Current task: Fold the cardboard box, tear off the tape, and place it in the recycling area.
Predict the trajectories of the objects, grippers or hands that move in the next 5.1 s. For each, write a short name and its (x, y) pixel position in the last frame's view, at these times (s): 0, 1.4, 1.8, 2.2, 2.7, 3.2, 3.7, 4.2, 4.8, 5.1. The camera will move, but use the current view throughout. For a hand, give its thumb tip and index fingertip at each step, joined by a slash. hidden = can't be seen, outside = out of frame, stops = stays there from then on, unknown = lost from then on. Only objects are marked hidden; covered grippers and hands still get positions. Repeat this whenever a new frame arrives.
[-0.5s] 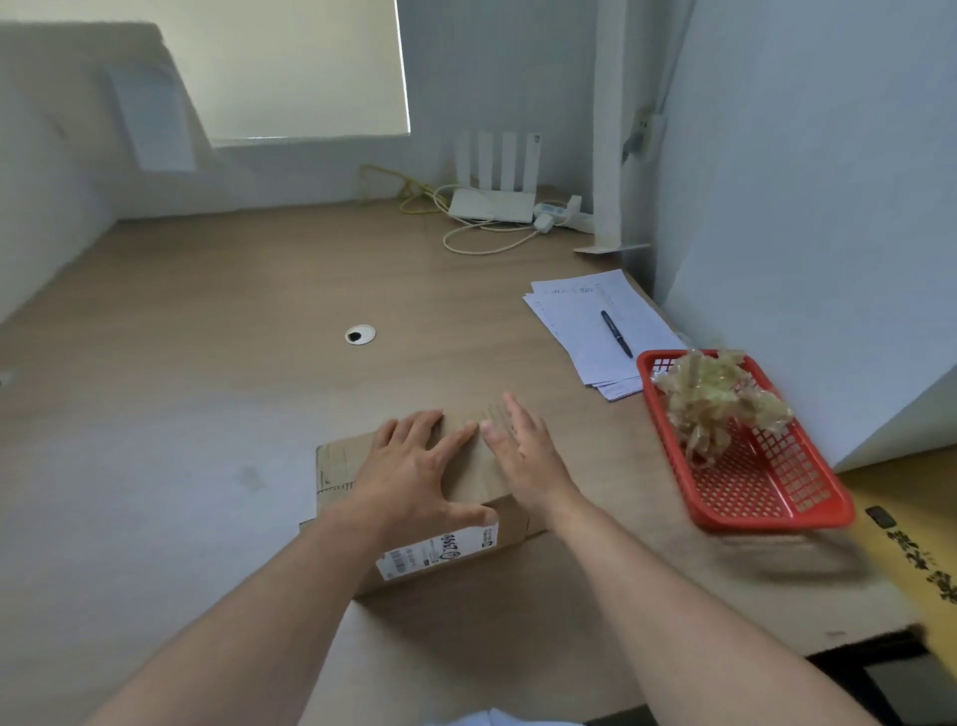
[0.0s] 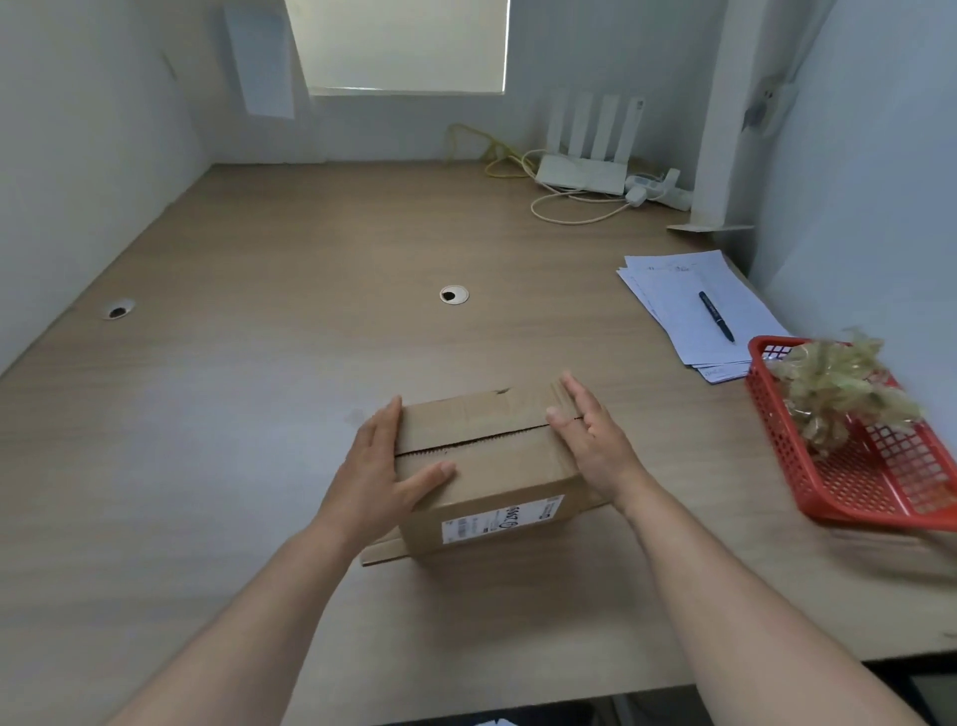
brown cardboard box: (486, 469) (505, 452) (508, 446) (505, 438) (528, 431) (516, 428) (539, 396) (537, 443) (500, 469) (499, 485)
left hand: (452, 458)/(397, 393) (455, 460)/(411, 392) (486, 482)/(409, 404) (494, 450)/(403, 390) (441, 409)/(424, 435) (375, 365)/(426, 416) (357, 328)/(425, 356) (447, 391)/(456, 405) (417, 497)/(406, 486) (462, 514)/(423, 465)
right hand: (547, 414)/(566, 372) (570, 359)/(576, 377) (573, 358)/(575, 386) (532, 433)/(585, 390) (627, 373)/(652, 404) (639, 337)/(597, 402) (683, 324)/(623, 353) (620, 409)/(616, 403) (553, 502)/(557, 460) (547, 522)/(552, 480)

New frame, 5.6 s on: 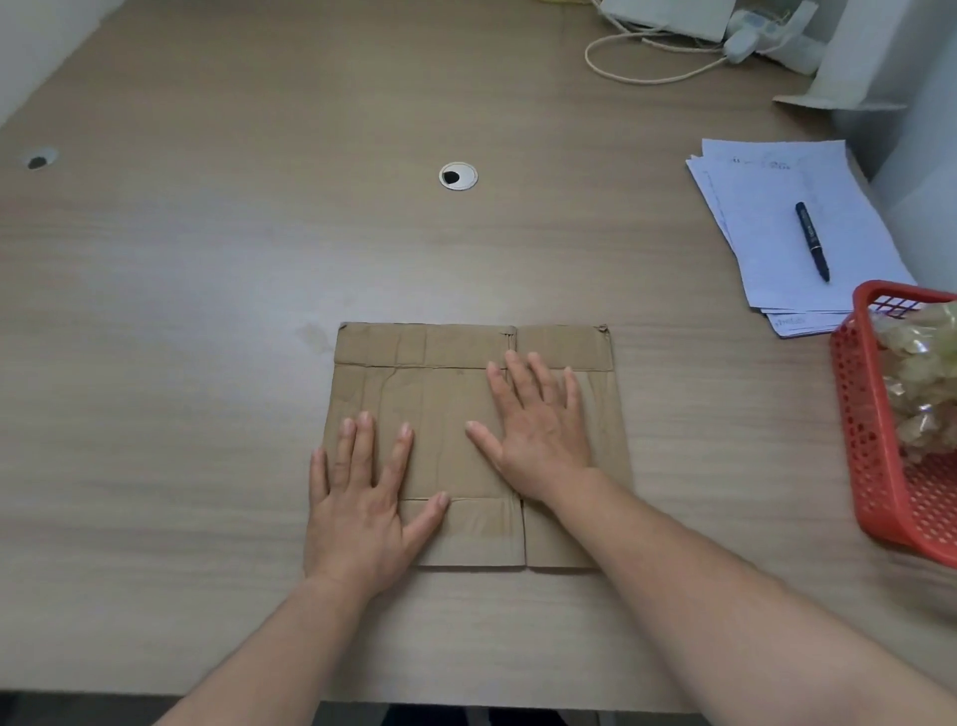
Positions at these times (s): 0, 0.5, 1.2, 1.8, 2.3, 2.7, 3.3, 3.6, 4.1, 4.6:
brown cardboard box: (477, 445) (477, 445) (589, 549) outside hidden hidden outside outside outside outside
left hand: (438, 492)/(397, 422) (412, 488)/(353, 403) (505, 590)/(477, 460) outside unknown
right hand: (470, 419)/(495, 359) (589, 434)/(635, 397) (743, 682)/(798, 618) unknown

